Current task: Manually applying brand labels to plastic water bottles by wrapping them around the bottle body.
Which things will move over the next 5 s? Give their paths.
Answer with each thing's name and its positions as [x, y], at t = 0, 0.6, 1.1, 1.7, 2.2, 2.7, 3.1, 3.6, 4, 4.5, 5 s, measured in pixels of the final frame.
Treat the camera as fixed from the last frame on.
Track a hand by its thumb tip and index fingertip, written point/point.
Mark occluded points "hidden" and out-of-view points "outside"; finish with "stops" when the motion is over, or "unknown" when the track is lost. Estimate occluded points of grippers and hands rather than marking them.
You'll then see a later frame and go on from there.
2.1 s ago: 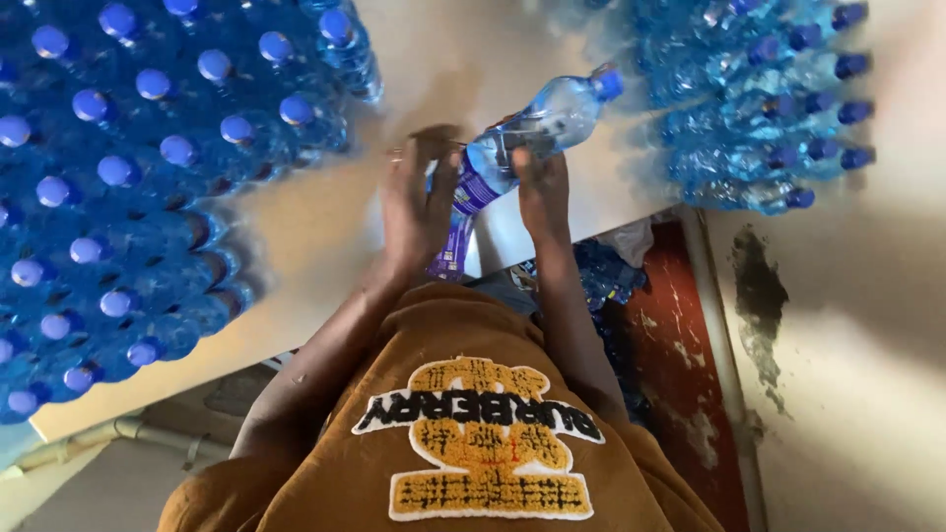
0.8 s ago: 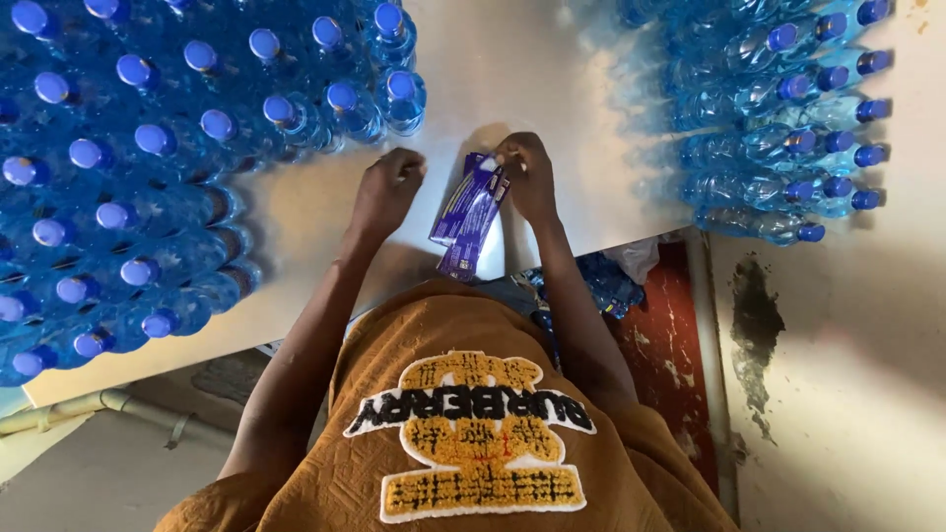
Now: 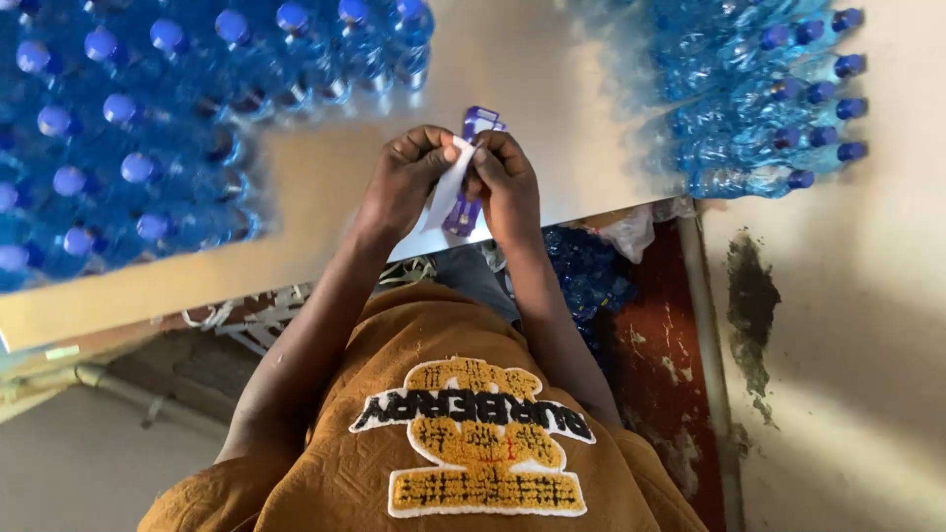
blue-capped water bottle: hidden hidden hidden hidden hidden hidden hidden [609, 121] [563, 119] [556, 122] [556, 122]
purple brand label: [448, 185] [365, 242] [270, 210] [273, 240] [318, 232] [619, 196] [574, 297] [646, 236] [603, 111] [543, 145] [532, 149]
left hand: [464, 158]/[460, 153] [347, 211]/[349, 208] [221, 215]/[229, 214] [253, 229]/[239, 225] [222, 244]/[218, 256] [379, 278]/[373, 247] [695, 157]/[704, 113] [630, 126]/[617, 112] [567, 152]/[558, 112] [535, 129]/[519, 128] [528, 131]/[505, 131]
right hand: [475, 154]/[472, 154] [385, 195]/[384, 199] [340, 218]/[352, 194] [294, 246]/[292, 214] [354, 201]/[362, 194] [674, 222]/[665, 229] [613, 336]/[600, 336] [654, 272]/[639, 285] [658, 156]/[639, 155] [583, 151]/[572, 160] [580, 154]/[567, 163]

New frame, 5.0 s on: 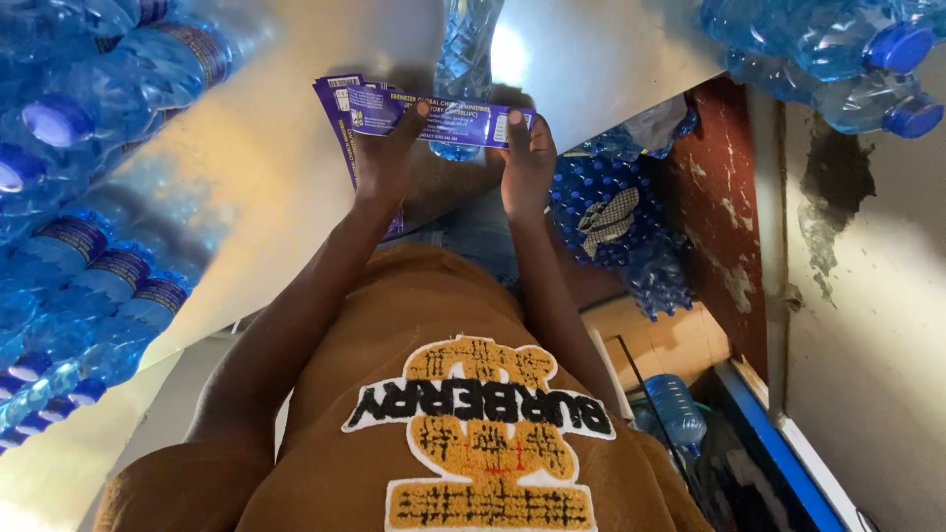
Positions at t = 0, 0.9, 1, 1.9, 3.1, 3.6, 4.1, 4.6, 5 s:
blue-capped water bottle: [466, 66] [454, 75] [448, 75] [390, 30] [427, 151] outside outside hidden hidden
purple brand label: [443, 120] [445, 118] [442, 116] [361, 87] [364, 240] hidden hidden hidden hidden
purple brand label: hidden hidden hidden hidden hidden hidden hidden [362, 160] [342, 195]
left hand: [423, 106]/[401, 90] [414, 97]/[405, 93] [407, 94]/[403, 96] [353, 78]/[345, 73] [295, 263]/[312, 186] [277, 243]/[296, 221] [250, 205]/[254, 180] [282, 207]/[291, 191] [276, 185]/[283, 163]
right hand: [514, 116]/[513, 101] [490, 104]/[482, 93] [483, 101]/[475, 96] outside/[380, 2] [423, 158]/[399, 70] outside outside [337, 97]/[342, 75] [363, 100]/[345, 94]

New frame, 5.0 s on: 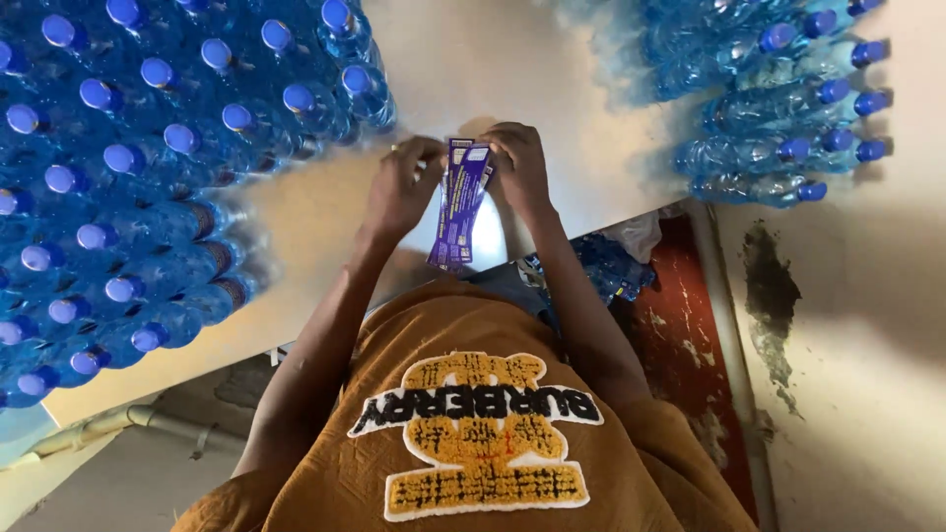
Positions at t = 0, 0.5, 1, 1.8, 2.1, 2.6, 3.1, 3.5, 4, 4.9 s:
purple brand label: [463, 195] [502, 191] [462, 238] [431, 258] [417, 259] [323, 251] [310, 277] [369, 300] [360, 282] [363, 309]
white backing paper strip: hidden hidden hidden hidden hidden [389, 267] [378, 380] hidden hidden hidden
left hand: [444, 158]/[448, 150] [505, 174]/[506, 168] [470, 228]/[448, 212] [416, 258]/[421, 258] [402, 254]/[406, 253] [262, 263]/[279, 253] [278, 282]/[276, 276] [342, 294]/[331, 294] [317, 312]/[308, 321] [381, 312]/[362, 290]
right hand: [492, 142]/[481, 136] [532, 194]/[527, 182] [477, 224]/[468, 231] [434, 257]/[434, 240] [431, 251]/[424, 245] [406, 266]/[410, 247] [385, 304]/[378, 276] [401, 304]/[394, 295] [454, 259]/[446, 262] [384, 306]/[386, 265]

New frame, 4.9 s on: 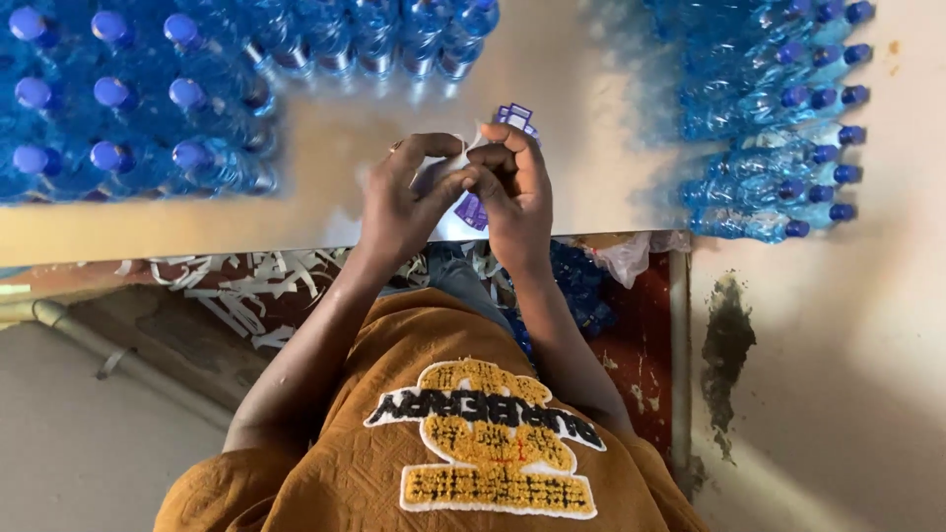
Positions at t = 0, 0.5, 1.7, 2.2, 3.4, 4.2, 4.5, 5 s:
blue-capped water bottle: hidden hidden [725, 201] [595, 146] [589, 153] [585, 150] [568, 139] [572, 112]
purple brand label: [451, 167] [451, 183] [619, 294] [687, 162] [566, 169] [571, 162] [555, 151] [554, 127]
left hand: [470, 173]/[457, 148] [382, 128]/[392, 135] [723, 218]/[744, 178] [611, 157]/[592, 139] [577, 146]/[537, 137] [572, 134]/[559, 139] [536, 136]/[529, 139] [543, 114]/[547, 125]
right hand: [474, 168]/[489, 129] [494, 175]/[511, 155] [640, 328]/[647, 329] [708, 188]/[730, 190] [608, 191]/[586, 202] [598, 175]/[585, 179] [595, 151]/[582, 157] [564, 140]/[572, 119]

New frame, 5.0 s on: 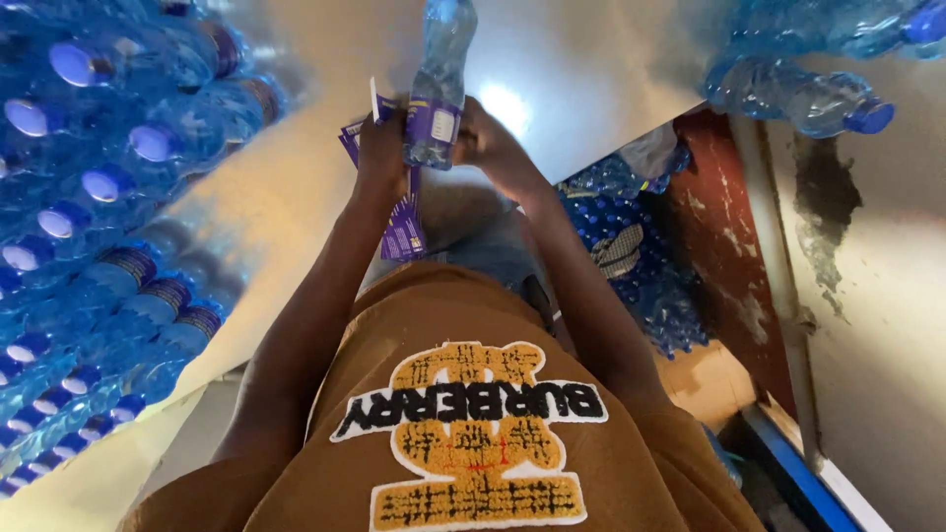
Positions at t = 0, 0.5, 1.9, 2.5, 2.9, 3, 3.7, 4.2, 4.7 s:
blue-capped water bottle: [439, 80] [478, 65] outside outside outside outside hidden hidden hidden
purple brand label: [426, 121] [400, 115] hidden hidden hidden hidden hidden hidden hidden
purple brand label: hidden hidden hidden [356, 206] [363, 221] [340, 257] [317, 375] [126, 448] [204, 495]
left hand: [404, 107]/[420, 113] [414, 129]/[411, 87] [305, 176]/[311, 151] [303, 181]/[306, 166] [305, 188]/[309, 175] [297, 179]/[305, 165] [347, 269]/[353, 266] [114, 412]/[131, 399] [209, 412]/[193, 412]
right hand: [437, 151]/[444, 89] [511, 32]/outside outside [309, 83]/[319, 70] [354, 115]/[357, 114] [364, 136]/[346, 136] [368, 240]/[363, 237] [316, 316]/[318, 291] [278, 407]/[276, 349]

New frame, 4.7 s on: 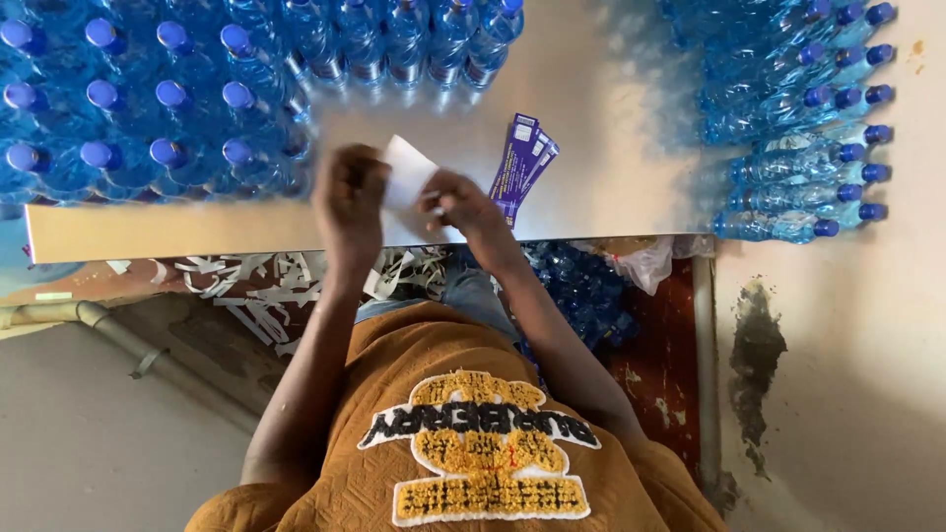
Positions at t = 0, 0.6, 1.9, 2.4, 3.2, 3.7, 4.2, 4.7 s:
blue-capped water bottle: [773, 228] [773, 228] [677, 174] [650, 124] [650, 124] [650, 124] [639, 119] [620, 103]
purple brand label: [409, 177] [447, 202] [710, 263] [676, 125] [611, 160] [601, 161] [607, 147] [592, 128]
left hand: [384, 166]/[375, 155] [345, 168]/[356, 178] [678, 186]/[670, 173] [648, 168]/[616, 145] [597, 153]/[585, 144] [600, 149]/[584, 147] [577, 144]/[568, 154] [554, 143]/[558, 151]
right hand: [435, 203]/[431, 181] [487, 184]/[486, 177] [703, 299]/[721, 301] [670, 163]/[673, 163] [621, 193]/[612, 199] [616, 200]/[608, 206] [623, 162]/[613, 162] [610, 140]/[594, 137]

